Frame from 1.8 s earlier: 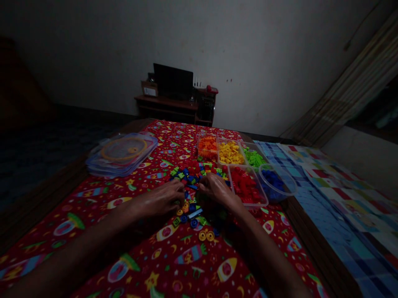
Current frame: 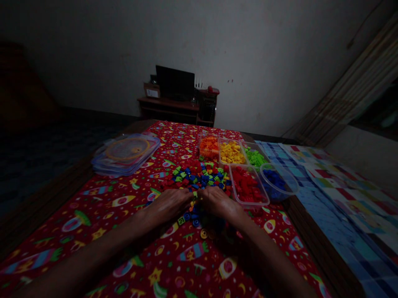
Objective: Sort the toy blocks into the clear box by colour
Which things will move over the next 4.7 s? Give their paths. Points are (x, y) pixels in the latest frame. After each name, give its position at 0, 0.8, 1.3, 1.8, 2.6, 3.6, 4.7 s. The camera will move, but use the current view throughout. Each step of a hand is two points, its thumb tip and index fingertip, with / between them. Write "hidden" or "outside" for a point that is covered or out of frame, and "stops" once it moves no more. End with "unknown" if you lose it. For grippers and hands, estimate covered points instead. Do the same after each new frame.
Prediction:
yellow toy block: hidden (194, 192) (193, 193) (203, 182) (222, 145) hidden hidden
left hand: (188, 203)/(188, 206) (194, 191)/(191, 198) (196, 188)/(190, 189) (185, 173)/(185, 179) (165, 164)/(168, 164) (187, 182)/(191, 174) (186, 186)/(190, 178)
right hand: (204, 201)/(200, 199) (195, 196)/(190, 189) (194, 195)/(189, 189) (204, 186)/(202, 182) (220, 144)/(218, 148) (205, 185)/(195, 180) unknown

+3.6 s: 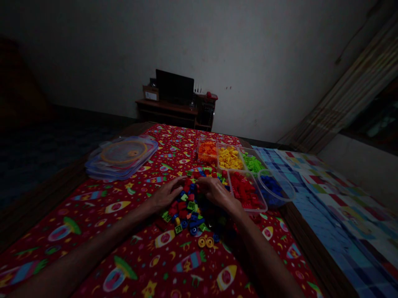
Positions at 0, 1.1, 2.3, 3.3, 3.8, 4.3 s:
left hand: (185, 187)/(189, 179) (184, 192)/(188, 183) (182, 188)/(184, 183) (171, 224)/(174, 201) (179, 199)/(182, 189) (175, 197)/(180, 189)

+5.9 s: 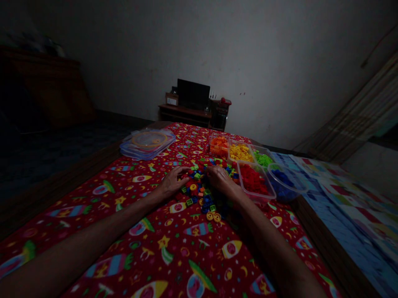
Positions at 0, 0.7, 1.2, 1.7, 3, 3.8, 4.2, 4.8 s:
red toy block: hidden (209, 172) (247, 161) hidden hidden hidden hidden hidden
left hand: (190, 178)/(192, 171) (190, 178)/(192, 171) (190, 178)/(191, 171) (190, 178)/(191, 171) (190, 178)/(192, 172) (190, 178)/(192, 173) (188, 177)/(191, 173) (183, 173)/(189, 170)

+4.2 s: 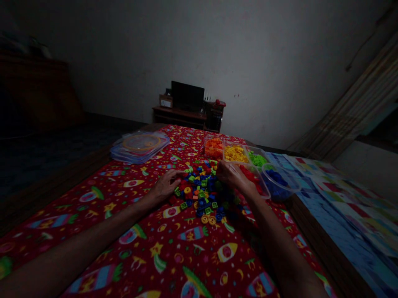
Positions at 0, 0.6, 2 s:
right hand: (222, 173)/(220, 170) (241, 163)/(239, 164) (204, 179)/(202, 175)

